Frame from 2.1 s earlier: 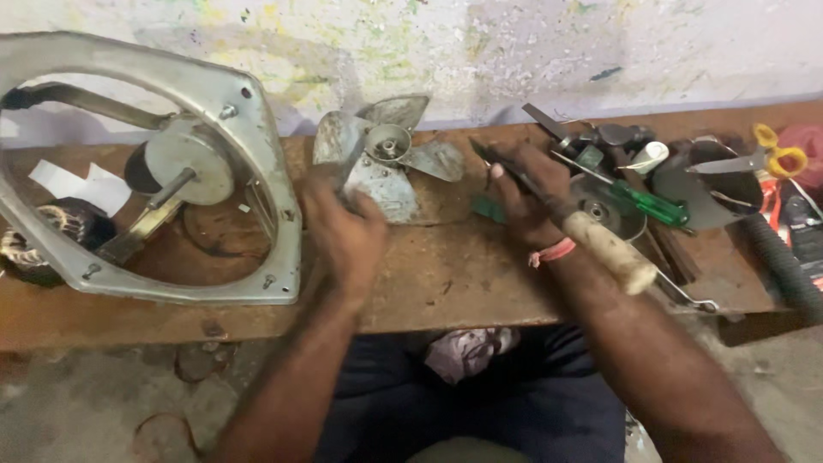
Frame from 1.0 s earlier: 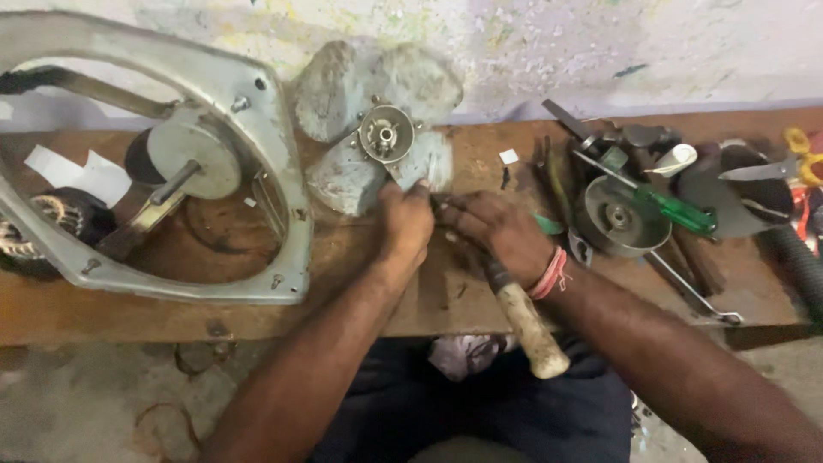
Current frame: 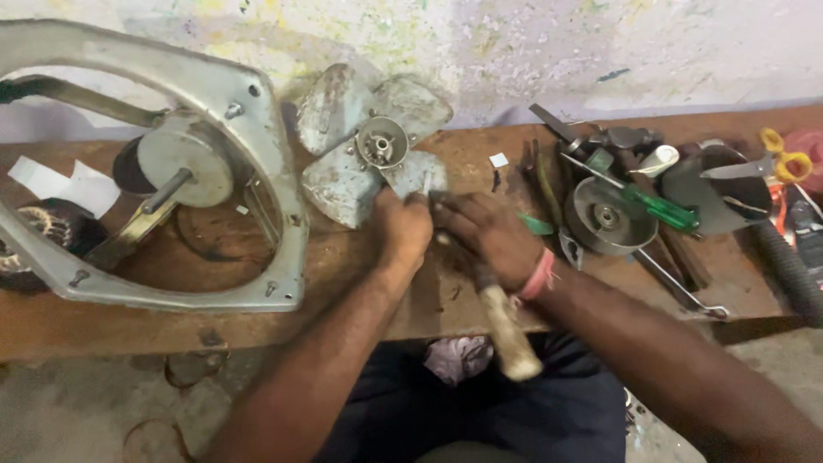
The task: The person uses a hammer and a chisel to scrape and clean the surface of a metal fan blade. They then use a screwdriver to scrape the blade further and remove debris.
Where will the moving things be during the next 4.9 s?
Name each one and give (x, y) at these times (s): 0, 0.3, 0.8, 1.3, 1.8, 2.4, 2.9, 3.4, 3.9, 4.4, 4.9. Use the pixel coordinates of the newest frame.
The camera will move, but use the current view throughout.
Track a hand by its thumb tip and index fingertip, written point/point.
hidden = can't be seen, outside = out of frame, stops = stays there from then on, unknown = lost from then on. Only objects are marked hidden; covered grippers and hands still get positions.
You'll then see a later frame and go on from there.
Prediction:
wooden-handled chisel: (485, 279) (493, 268) (497, 255) (484, 233) (503, 233) (485, 229) (494, 226) (494, 229) (479, 218) (476, 221) (495, 244)
left hand: (419, 193)/(413, 187) (421, 196)/(420, 190) (423, 192)/(418, 186) (424, 191)/(418, 184) (423, 203)/(420, 192) (425, 204)/(429, 185) (421, 204)/(426, 188) stops
right hand: (449, 238)/(435, 204) (455, 236)/(445, 208) (458, 220)/(442, 195) (448, 217)/(441, 192) (443, 214)/(431, 186) (440, 208)/(431, 193) (435, 207)/(426, 185) (440, 210)/(435, 199) (430, 207)/(424, 188) (439, 211)/(424, 184) (434, 218)/(426, 193)

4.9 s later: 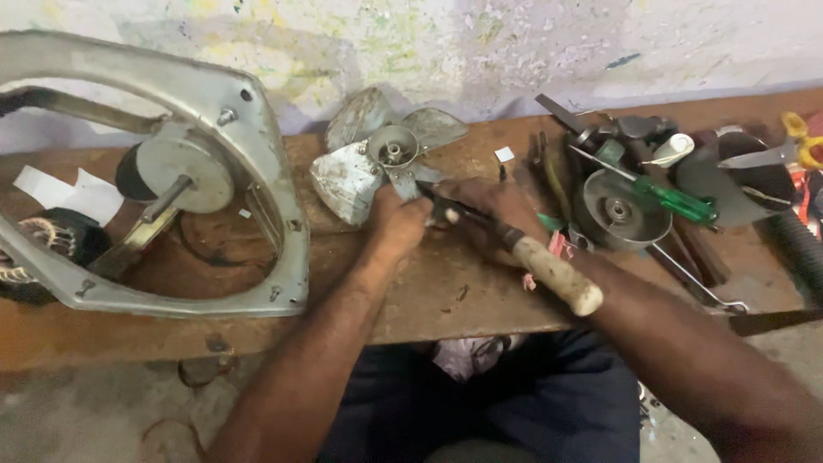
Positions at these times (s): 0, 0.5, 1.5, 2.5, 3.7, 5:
wooden-handled chisel: (509, 238) (570, 158) (591, 157) (505, 249) (490, 256) (506, 274)
left hand: (427, 202)/(434, 186) (421, 183)/(426, 185) (394, 229)/(390, 257) (424, 217)/(435, 199) (426, 213)/(434, 197) (428, 221)/(439, 207)
right hand: (445, 214)/(437, 188) (494, 151)/(478, 138) (502, 166)/(491, 158) (448, 233)/(433, 205) (438, 227)/(423, 199) (449, 234)/(432, 208)

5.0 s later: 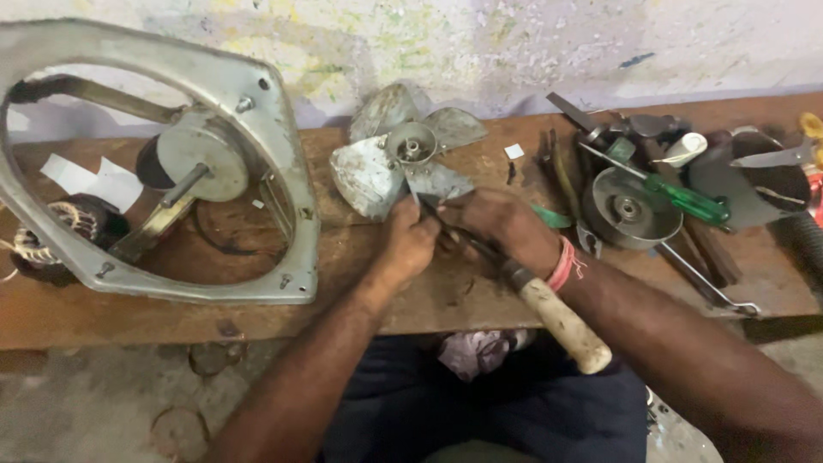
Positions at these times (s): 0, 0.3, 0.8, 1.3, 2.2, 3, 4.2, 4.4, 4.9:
wooden-handled chisel: (512, 273) (506, 254) (518, 265) (498, 247) (491, 254) (412, 138) (586, 205) (548, 234) (499, 251)
left hand: (435, 220)/(447, 206) (435, 211)/(442, 195) (436, 219)/(444, 216) (435, 215)/(445, 211) (440, 219)/(452, 208) (438, 203)/(447, 203) (411, 207)/(413, 230) (415, 173)/(428, 188) (427, 166)/(441, 179)
right hand: (456, 232)/(440, 206) (454, 226)/(438, 197) (457, 218)/(436, 199) (453, 223)/(438, 200) (456, 223)/(439, 191) (413, 157)/(415, 143) (506, 191)/(505, 180) (474, 206)/(473, 192) (463, 224)/(449, 200)

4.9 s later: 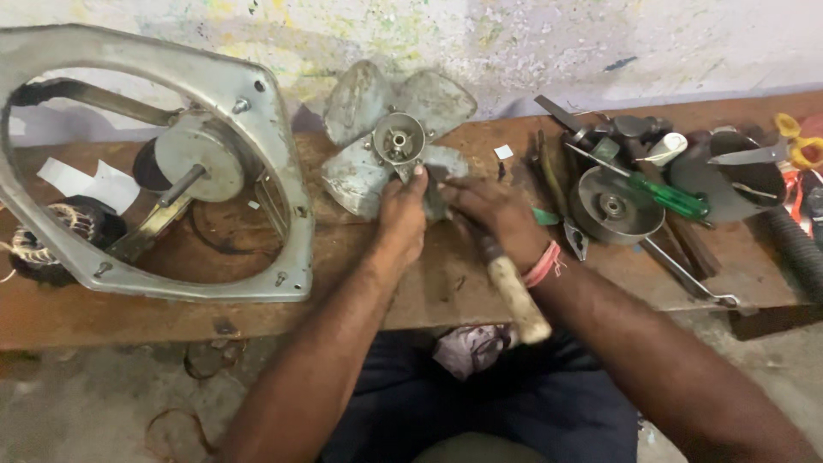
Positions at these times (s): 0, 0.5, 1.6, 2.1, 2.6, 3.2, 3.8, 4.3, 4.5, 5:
four-bladed metal fan impeller: (397, 141) (399, 141) (369, 139) (380, 140) (379, 137) (389, 137) (399, 142) (405, 144) stops
wooden-handled chisel: (490, 250) (482, 270) (482, 289) (482, 272) (480, 281) (483, 255) (495, 263) (501, 246) (492, 224) (507, 241)
left hand: (420, 168)/(434, 181) (411, 166)/(429, 182) (410, 170)/(409, 169) (417, 179)/(416, 170) (417, 178)/(418, 170) (421, 185)/(418, 179) (427, 184)/(427, 183) (430, 191)/(420, 191) (433, 189)/(425, 187) (439, 184)/(431, 185)
right hand: (455, 224)/(441, 200) (454, 243)/(438, 210) (464, 261)/(438, 224) (461, 245)/(436, 218) (461, 254)/(440, 221) (464, 231)/(444, 206) (469, 241)/(456, 214) (469, 219)/(458, 198) (467, 213)/(461, 197) (464, 211)/(453, 196)

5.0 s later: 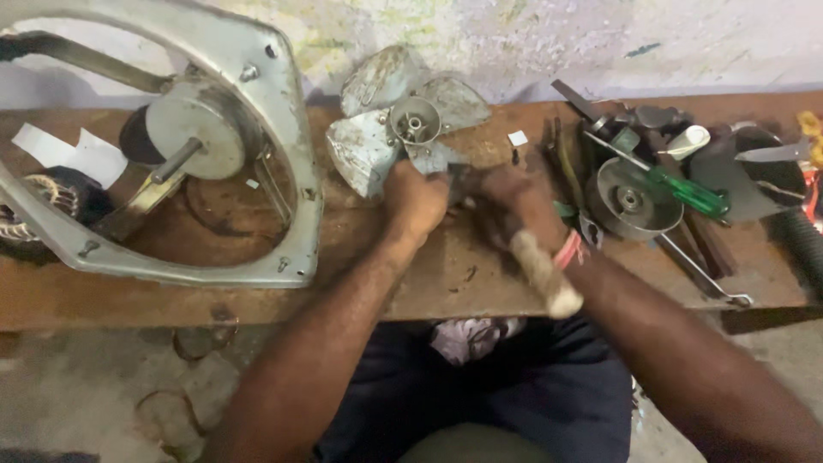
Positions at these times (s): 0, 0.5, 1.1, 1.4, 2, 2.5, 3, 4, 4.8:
four-bladed metal fan impeller: (413, 125) (411, 124) (413, 121) (413, 118) (410, 121) (408, 120) (421, 75) (420, 116) (406, 140)
wooden-handled chisel: (513, 231) (506, 214) (493, 198) (605, 225) (660, 226) (643, 255) (649, 244) (655, 235) (531, 177)
left hand: (443, 169)/(434, 170) (439, 174)/(435, 170) (443, 168)/(438, 163) (433, 147)/(442, 158) (497, 247)/(490, 257) (404, 185)/(411, 136) (420, 116)/(405, 89) (422, 163)/(430, 143) (421, 202)/(416, 190)
right hand: (470, 198)/(459, 183) (470, 195)/(462, 176) (473, 180)/(456, 160) (536, 183)/(531, 164) (597, 210)/(571, 209) (579, 215)/(551, 213) (578, 214)/(549, 211) (596, 207)/(564, 211) (510, 182)/(526, 148)

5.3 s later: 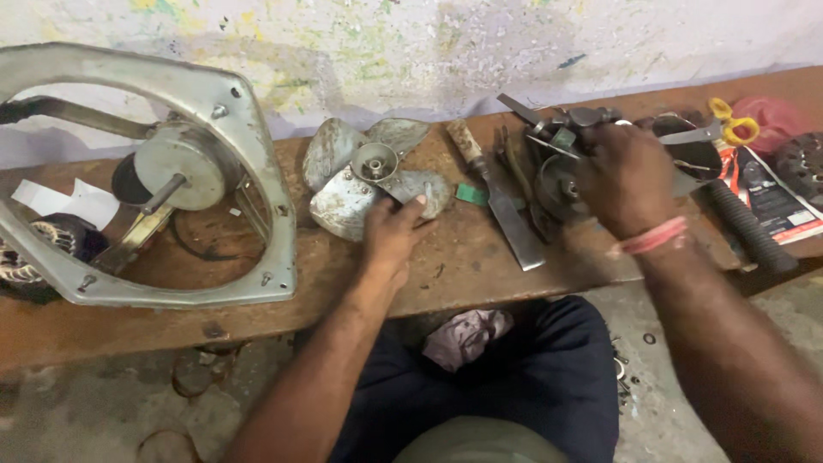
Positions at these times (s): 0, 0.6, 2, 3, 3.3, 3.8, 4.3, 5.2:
four-bladed metal fan impeller: (374, 167) (395, 152) (398, 159) (398, 157) stops
green-handled screwdriver: (585, 161) (560, 170) (463, 220) (459, 218) (457, 218) (461, 234) (453, 226) (449, 223)
right hand: (577, 162)/(583, 145) (575, 192)/(578, 163) (468, 246)/(460, 221) (468, 246)/(462, 217) (465, 246)/(457, 219) (467, 251)/(455, 219) (467, 253)/(458, 222) (462, 246)/(453, 221)

